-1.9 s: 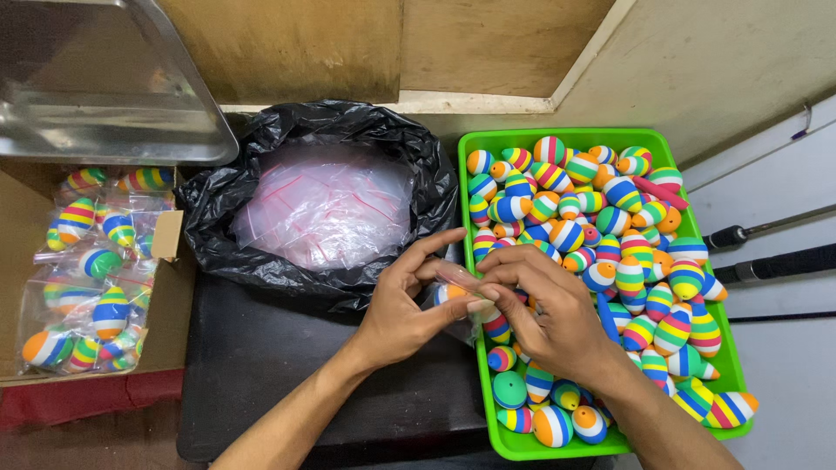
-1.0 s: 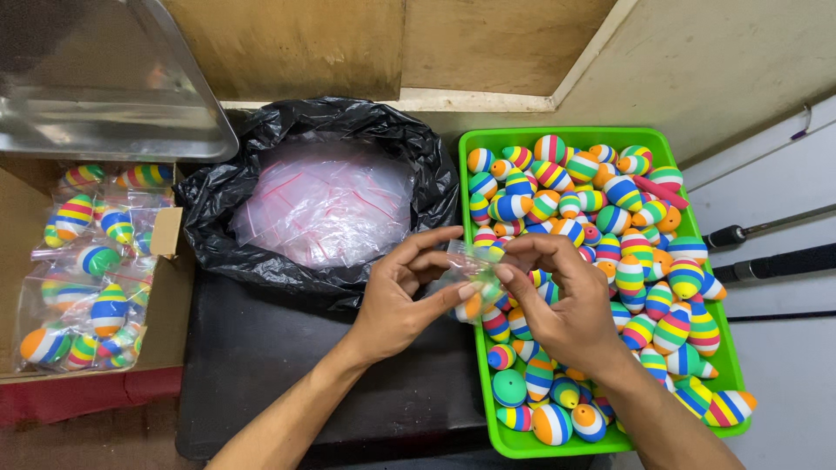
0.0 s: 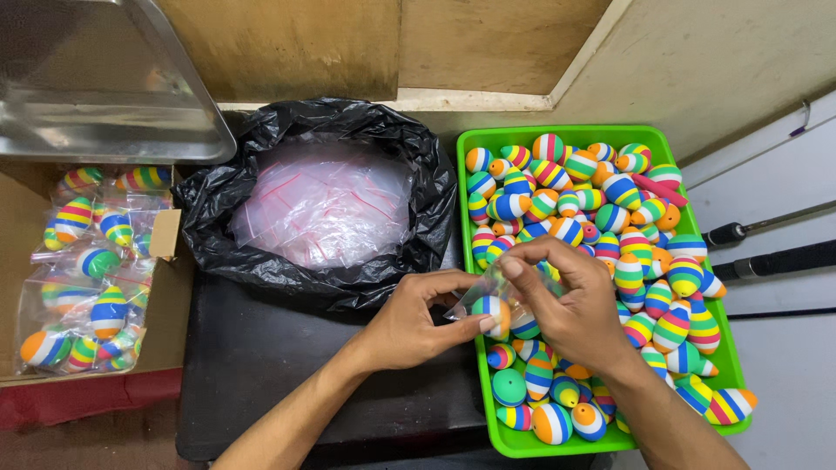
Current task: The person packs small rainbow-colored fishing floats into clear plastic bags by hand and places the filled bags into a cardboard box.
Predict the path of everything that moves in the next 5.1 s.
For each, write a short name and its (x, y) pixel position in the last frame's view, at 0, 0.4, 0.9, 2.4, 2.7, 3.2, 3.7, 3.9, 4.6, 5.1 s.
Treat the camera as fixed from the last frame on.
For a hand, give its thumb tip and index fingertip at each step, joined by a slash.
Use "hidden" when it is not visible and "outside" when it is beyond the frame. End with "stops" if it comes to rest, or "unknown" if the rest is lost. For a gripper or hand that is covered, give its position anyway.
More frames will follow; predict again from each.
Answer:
clear bag with orange-tipped striped float: (491, 305) (480, 282) (465, 290) (461, 288) (461, 291) (470, 270) (412, 296) (301, 327) (113, 342) (36, 348)
left hand: (489, 321)/(499, 286) (476, 307)/(476, 261) (457, 273)/(458, 262) (439, 262)/(449, 262) (438, 263)/(447, 262) (472, 308)/(467, 257) (422, 341)/(416, 296) (314, 370)/(292, 275) (53, 315)/(9, 294) (26, 323)/(37, 309)
right hand: (506, 261)/(496, 259) (514, 261)/(506, 252) (498, 271)/(491, 264) (503, 271)/(499, 271) (505, 274)/(501, 277) (523, 262)/(521, 258) (527, 269)/(520, 254) (530, 263)/(527, 251) (543, 250)/(537, 238) (559, 251)/(554, 244)

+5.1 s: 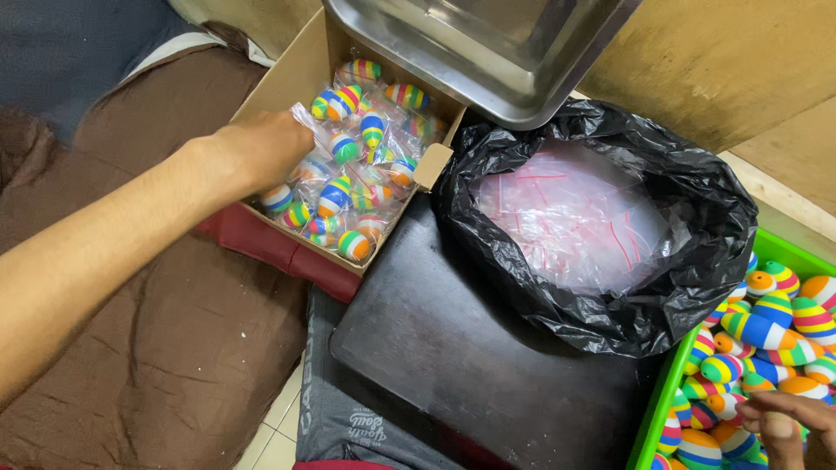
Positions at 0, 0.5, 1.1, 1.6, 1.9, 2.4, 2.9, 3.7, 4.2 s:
clear bag with orange-tipped striped float: (274, 193) (281, 188) (285, 166) stops
small clear zip bag: hidden hidden hidden hidden (700, 283) (822, 358) (764, 369) (718, 402) (744, 400)
left hand: (277, 170)/(286, 161) (272, 188)/(299, 166) (478, 211)/(494, 206) (484, 190)/(500, 192) (715, 295)/(714, 300) (788, 407)/(778, 387) (712, 360)/(702, 342) (722, 374)/(697, 382) (736, 380)/(726, 370)
right hand: (777, 405)/(761, 390) (764, 400)/(751, 395) (755, 410)/(739, 405) (748, 432)/(741, 428) (751, 436)/(744, 423) (792, 407)/(780, 387) (819, 409)/(801, 418) (812, 414)/(776, 455) (789, 420)/(797, 412)

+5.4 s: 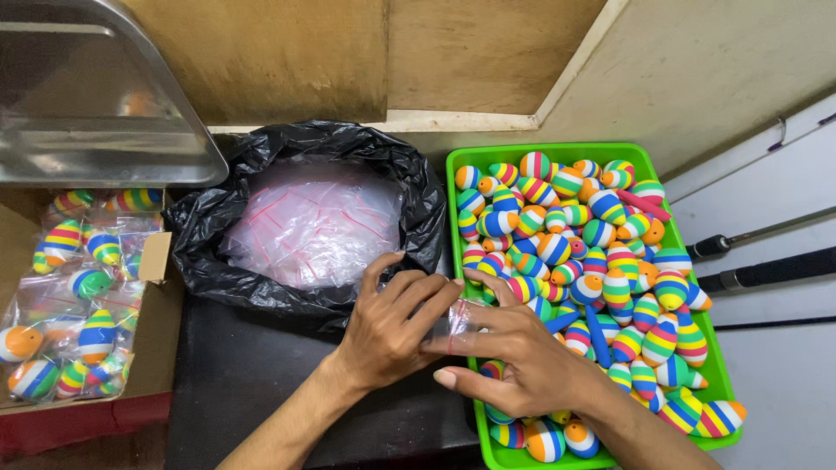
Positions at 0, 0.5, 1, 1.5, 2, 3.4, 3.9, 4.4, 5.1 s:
small clear zip bag: (451, 320) (421, 290) (402, 269) (405, 273) (420, 293) (442, 307) (464, 322) (470, 300) (471, 303)
yellow-tipped striped float: (554, 248) (548, 241) (542, 234) (535, 225) (457, 279) (413, 316) (441, 344) (439, 320) (437, 313)
left hand: (459, 336)/(459, 287) (452, 313)/(422, 253) (435, 289)/(399, 224) (437, 297)/(403, 230) (455, 320)/(427, 250) (472, 359)/(446, 271) (457, 331)/(464, 289) (455, 340)/(463, 297) (456, 336)/(457, 287)
right hand: (438, 374)/(426, 351) (532, 277)/(521, 260) (558, 267)/(549, 237) (528, 238)/(523, 200) (457, 303)/(477, 270) (455, 333)/(435, 319) (493, 315)/(488, 319) (527, 285)/(520, 294) (519, 267)/(490, 277)

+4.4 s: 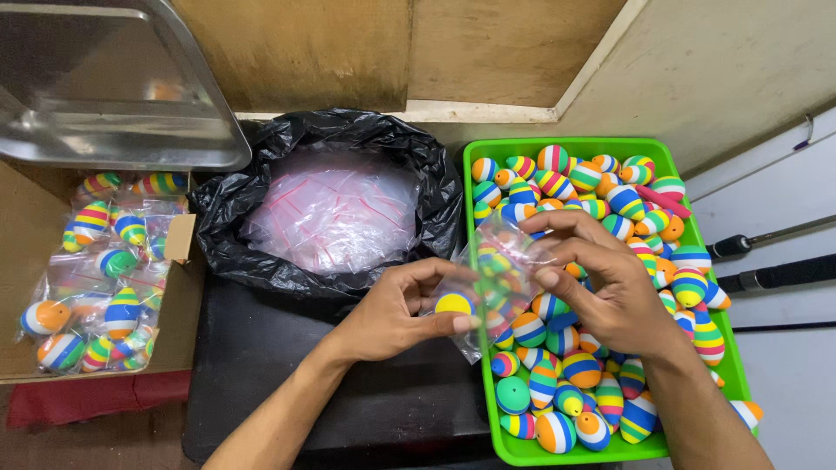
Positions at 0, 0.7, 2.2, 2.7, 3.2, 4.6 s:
small clear zip bag: (486, 285) (486, 289) (449, 302) (473, 258) (468, 271) (469, 292)
yellow-tipped striped float: (453, 305) (451, 299) (449, 331) (471, 297) (467, 306) (460, 314)
left hand: (470, 323)/(479, 283) (470, 321)/(473, 274) (457, 278)/(460, 259) (459, 282)/(461, 271) (457, 271)/(463, 251) (447, 266)/(450, 262)
right hand: (544, 271)/(536, 280) (537, 253)/(506, 263) (493, 286)/(484, 255) (502, 272)/(494, 260) (497, 272)/(487, 263) (501, 270)/(494, 263)

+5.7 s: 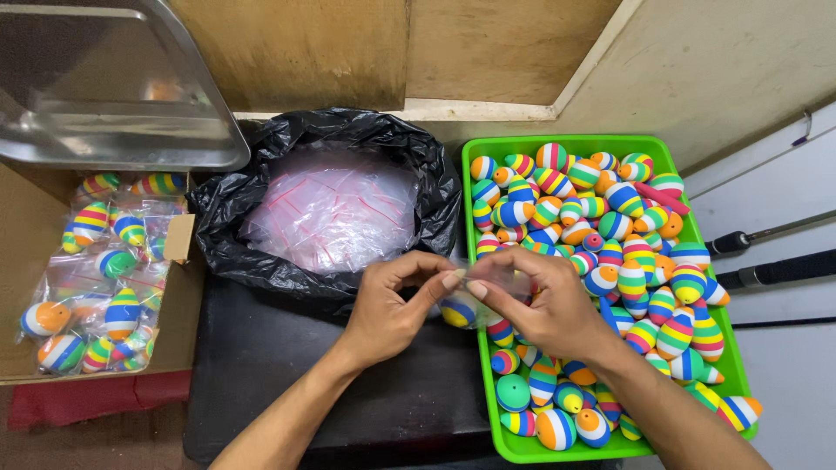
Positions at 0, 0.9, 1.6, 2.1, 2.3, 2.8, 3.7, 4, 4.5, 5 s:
small clear zip bag: (477, 295) (463, 284) (461, 280) (461, 279) (458, 282) (475, 265) (477, 260) (358, 269) (51, 242) (121, 263)
yellow-tipped striped float: (457, 309) (450, 300) (444, 297) (445, 298) (444, 301) (453, 294) (447, 281) (328, 293) (41, 280) (138, 286)
left hand: (457, 275)/(462, 273) (440, 266)/(445, 258) (436, 263)/(441, 253) (435, 264)/(435, 255) (436, 268)/(435, 261) (477, 322)/(470, 261) (465, 306)/(457, 250) (342, 323)/(324, 260) (64, 288)/outside (134, 255)/(98, 242)
right hand: (475, 282)/(470, 272) (502, 272)/(494, 269) (506, 267)/(502, 262) (507, 266)/(502, 262) (502, 268)/(497, 263) (524, 254)/(519, 259) (539, 239)/(531, 217) (548, 245)/(531, 218) (546, 241)/(531, 219) (538, 244)/(523, 223)

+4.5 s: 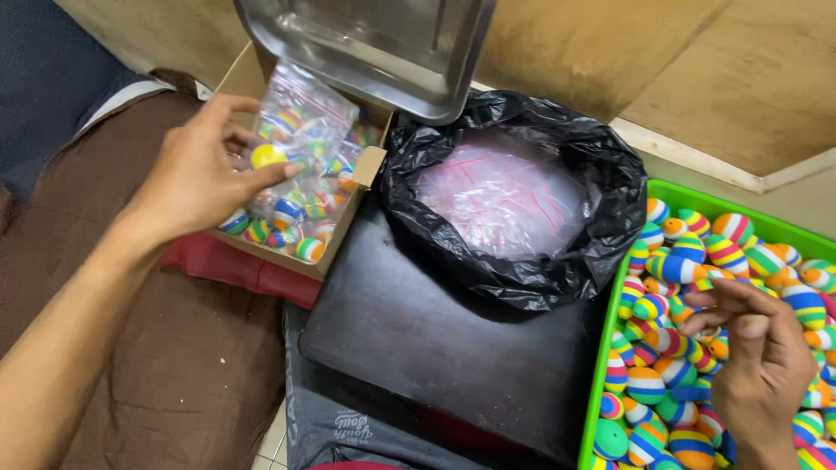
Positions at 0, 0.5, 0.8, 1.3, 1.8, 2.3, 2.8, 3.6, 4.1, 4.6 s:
small clear zip bag: (298, 131) (318, 168) (328, 167) stops
yellow-tipped striped float: (269, 158) (314, 191) hidden hidden hidden (310, 186) stops
small clear zip bag: hidden hidden hidden hidden hidden hidden (557, 228) (655, 310) (658, 316) (659, 300)
left hand: (293, 173)/(261, 113) (332, 165)/(305, 143) (352, 193)/(357, 148) (350, 201)/(358, 157) (373, 128)/(339, 144) (478, 209)/(477, 211) (553, 211)/(558, 205) (642, 302)/(639, 290) (639, 306)/(628, 315) (633, 294)/(624, 302)
right hand: (750, 314)/(724, 284) (738, 313)/(710, 284) (731, 320)/(700, 288) (718, 317)/(681, 287) (722, 319)/(690, 284) (699, 320)/(673, 288) (695, 316)/(676, 287) (681, 311)/(685, 294) (703, 305)/(677, 334) (685, 321)/(683, 302)

